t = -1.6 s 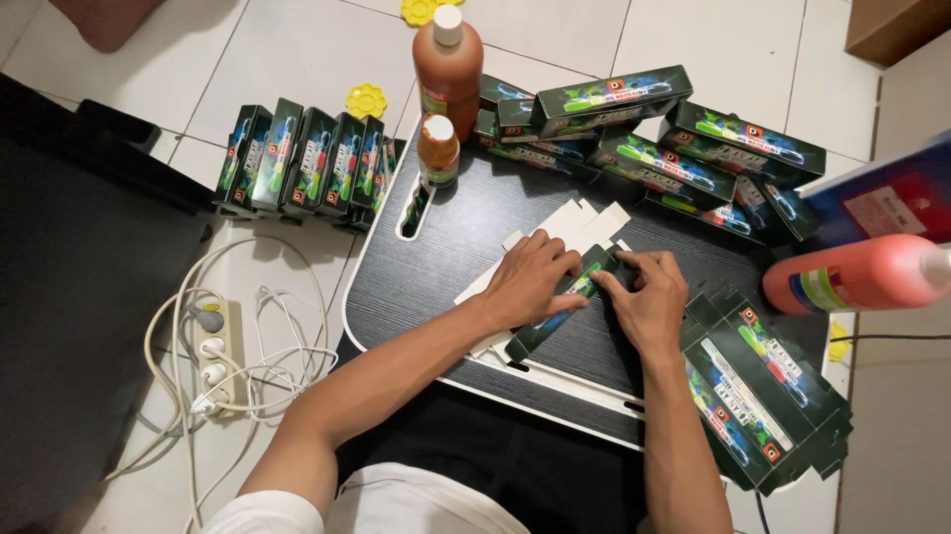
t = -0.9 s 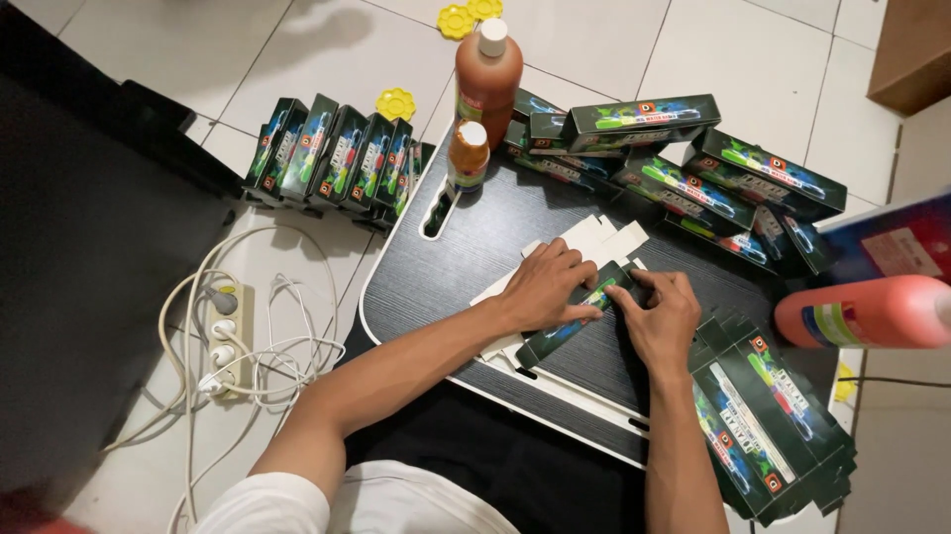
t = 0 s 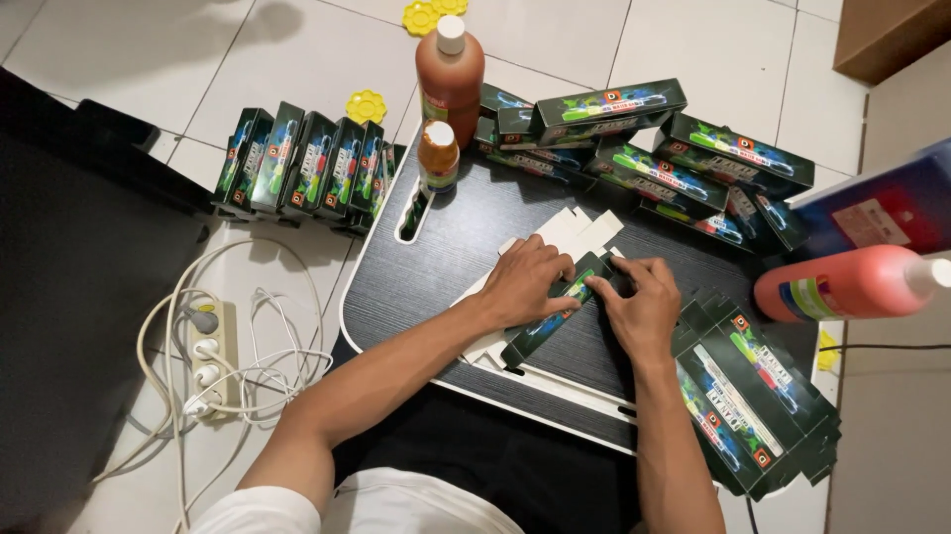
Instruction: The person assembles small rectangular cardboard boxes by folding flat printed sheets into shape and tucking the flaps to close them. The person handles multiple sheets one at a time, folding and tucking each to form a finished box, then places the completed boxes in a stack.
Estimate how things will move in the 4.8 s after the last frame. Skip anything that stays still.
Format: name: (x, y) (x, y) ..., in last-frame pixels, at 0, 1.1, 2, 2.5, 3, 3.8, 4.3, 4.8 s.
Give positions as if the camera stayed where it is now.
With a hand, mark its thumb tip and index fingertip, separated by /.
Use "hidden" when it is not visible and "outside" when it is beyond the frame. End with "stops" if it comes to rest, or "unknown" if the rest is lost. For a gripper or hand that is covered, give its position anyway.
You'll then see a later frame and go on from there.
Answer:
left hand: (573, 306)/(565, 279) (564, 321)/(566, 277) (531, 362)/(568, 282) (585, 311)/(575, 276) (546, 348)/(572, 288) (544, 357)/(560, 295) (572, 331)/(582, 255) (578, 314)/(576, 301)
right hand: (585, 280)/(612, 260) (592, 278)/(627, 260) (610, 260)/(632, 257) (599, 273)/(632, 257) (600, 274)/(631, 259) (611, 262)/(627, 259) (616, 260)/(627, 261) (640, 251)/(653, 236)

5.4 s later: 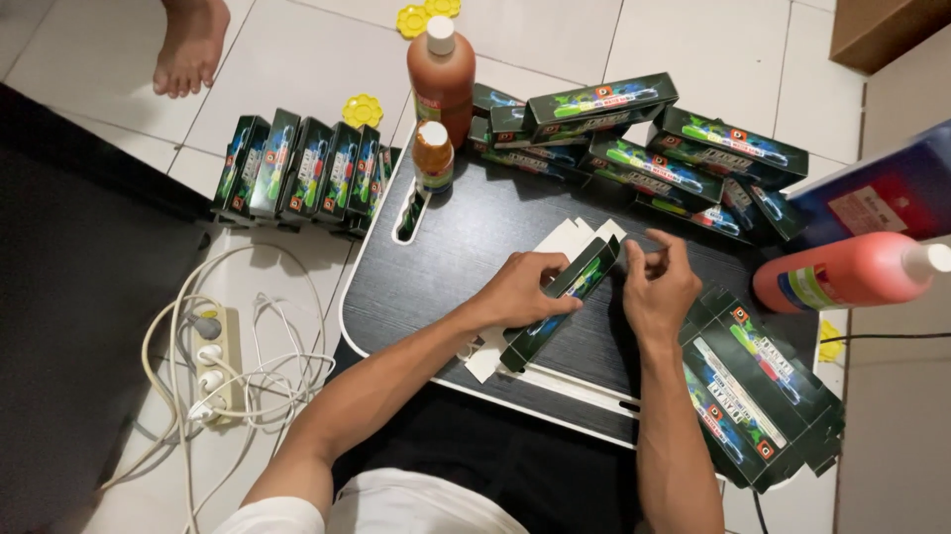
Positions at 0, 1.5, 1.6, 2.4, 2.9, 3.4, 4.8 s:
left hand: (574, 310)/(566, 293) (565, 297)/(555, 253) (567, 298)/(553, 241) (577, 291)/(556, 244) (588, 293)/(554, 244) (559, 326)/(556, 246) (562, 333)/(556, 258)
right hand: (632, 244)/(646, 235) (601, 264)/(623, 245) (605, 263)/(625, 245) (585, 267)/(615, 247) (581, 273)/(613, 249) (585, 274)/(623, 254) (597, 261)/(626, 258)

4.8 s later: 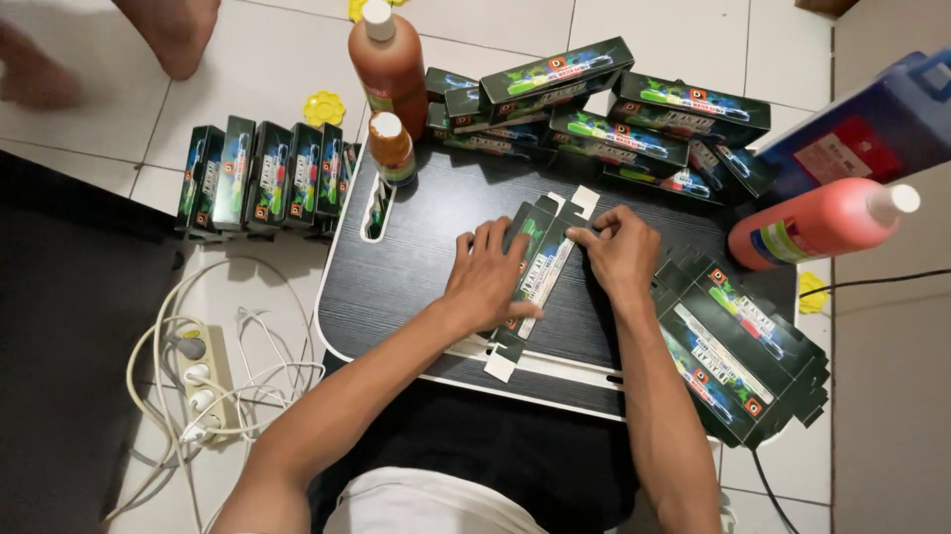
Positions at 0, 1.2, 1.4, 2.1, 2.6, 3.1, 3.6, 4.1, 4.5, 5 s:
flat printed cardboard box blank: (535, 276) (524, 274) (525, 273) (529, 270) (524, 268) (534, 289) (535, 292) (541, 309) (505, 269) (509, 253)
left hand: (540, 313)/(526, 238) (531, 304)/(522, 237) (530, 306)/(523, 238) (507, 335)/(525, 239) (534, 310)/(512, 226) (529, 279)/(519, 218) (564, 333)/(562, 271) (501, 330)/(517, 316) (497, 307)/(493, 305) (531, 287)/(531, 273)
right hand: (571, 236)/(599, 231) (541, 267)/(585, 239) (560, 248)/(601, 235) (570, 234)/(604, 232) (570, 235)/(601, 234) (569, 235)/(590, 237) (564, 246)/(565, 257) (568, 260)/(562, 246) (569, 242)/(576, 222) (575, 224)/(588, 217)

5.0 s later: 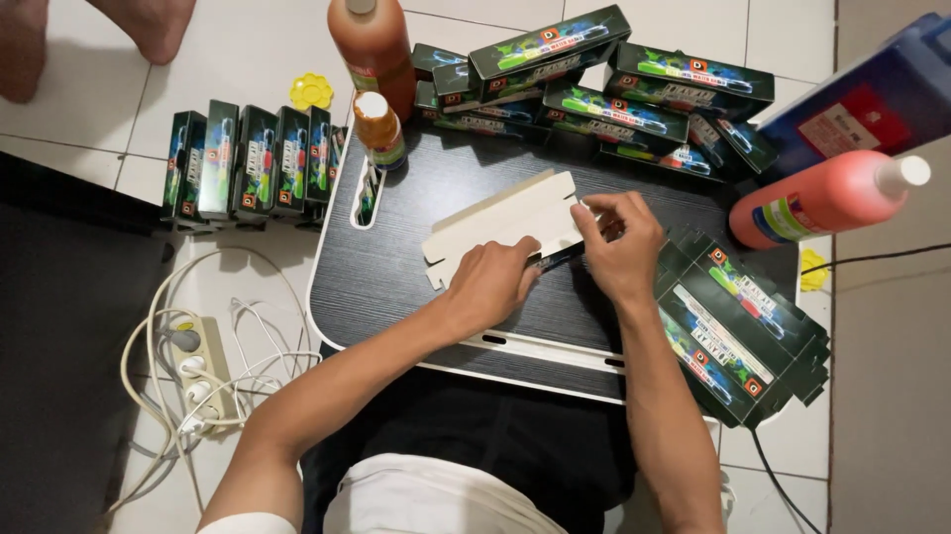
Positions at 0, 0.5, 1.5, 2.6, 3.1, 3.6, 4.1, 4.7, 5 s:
flat printed cardboard box blank: (508, 237) (518, 253) (522, 257) (521, 256) (521, 252) (525, 256) stops
left hand: (532, 271)/(531, 257) (544, 266)/(544, 226) (550, 268)/(527, 248) (552, 269)/(529, 243) (554, 268)/(536, 228) (507, 316)/(516, 218) (494, 328)/(515, 233) (496, 330)/(514, 242) (497, 329)/(514, 243)
right hand: (576, 205)/(589, 197) (551, 222)/(576, 203) (548, 254)/(572, 221) (564, 244)/(596, 226) (564, 245)/(599, 229) (567, 246)/(599, 234) (572, 228)/(599, 233) (562, 254)/(597, 241) (578, 232)/(601, 236)

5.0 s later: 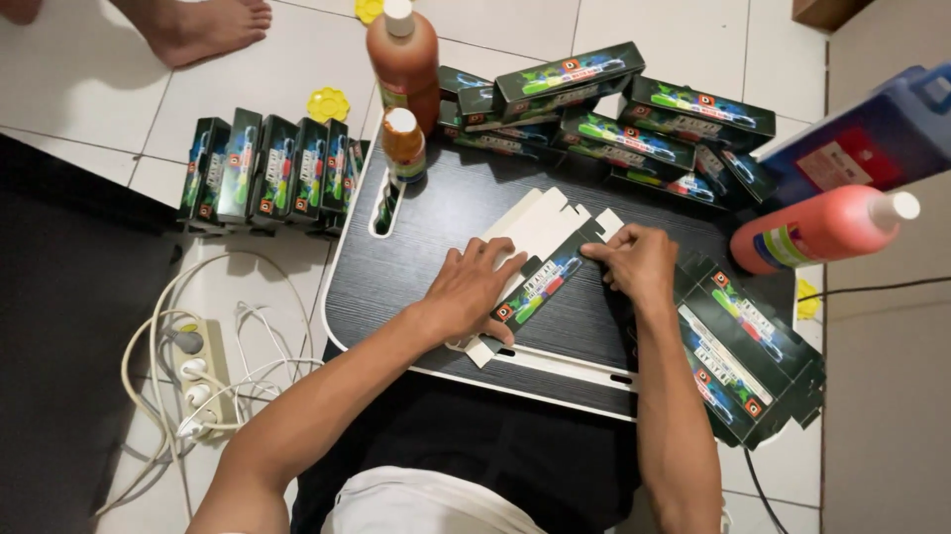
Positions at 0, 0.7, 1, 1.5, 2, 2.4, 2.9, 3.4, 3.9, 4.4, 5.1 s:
flat printed cardboard box blank: (538, 273) (533, 273) (536, 272) (533, 273) (537, 270) (536, 272) (532, 267) (534, 268) (526, 254) (542, 269) (544, 263)
left hand: (506, 342)/(525, 258) (504, 342)/(522, 257) (508, 343)/(521, 264) (565, 292)/(546, 232) (526, 325)/(512, 261) (510, 338)/(499, 274) (536, 307)/(534, 259) (552, 297)/(535, 265) (547, 285)/(537, 290) (556, 265)/(541, 220) (504, 209)/(508, 223)
right hand: (585, 251)/(607, 256) (570, 259)/(606, 251) (581, 253)/(606, 253) (584, 253)/(609, 253) (583, 253)/(607, 252) (582, 253)/(607, 252) (580, 253)/(607, 251) (576, 242)/(598, 253) (578, 232)/(584, 253) (590, 250)/(586, 231) (590, 266)/(597, 241)

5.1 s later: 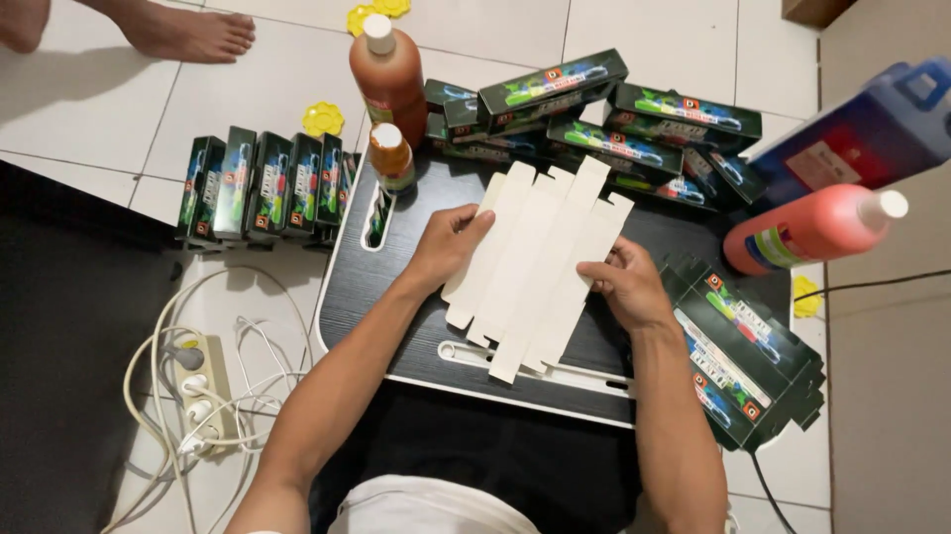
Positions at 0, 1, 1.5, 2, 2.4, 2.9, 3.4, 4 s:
flat printed cardboard box blank: (535, 267) (536, 247) (522, 244) (519, 272) (513, 265) stops
left hand: (491, 215)/(497, 228) (493, 221)/(495, 233) (514, 257)/(489, 248) (525, 292)/(523, 297) (521, 328)/(519, 303) (521, 320)/(510, 317) (515, 316)/(495, 297) (485, 321)/(451, 291)
right hand: (581, 269)/(588, 243) (593, 254)/(599, 226) (570, 251)/(579, 236) (657, 213)/(614, 224) (587, 240)/(611, 224) (533, 321)/(535, 316) (534, 320)/(556, 295) (552, 317)/(581, 284)

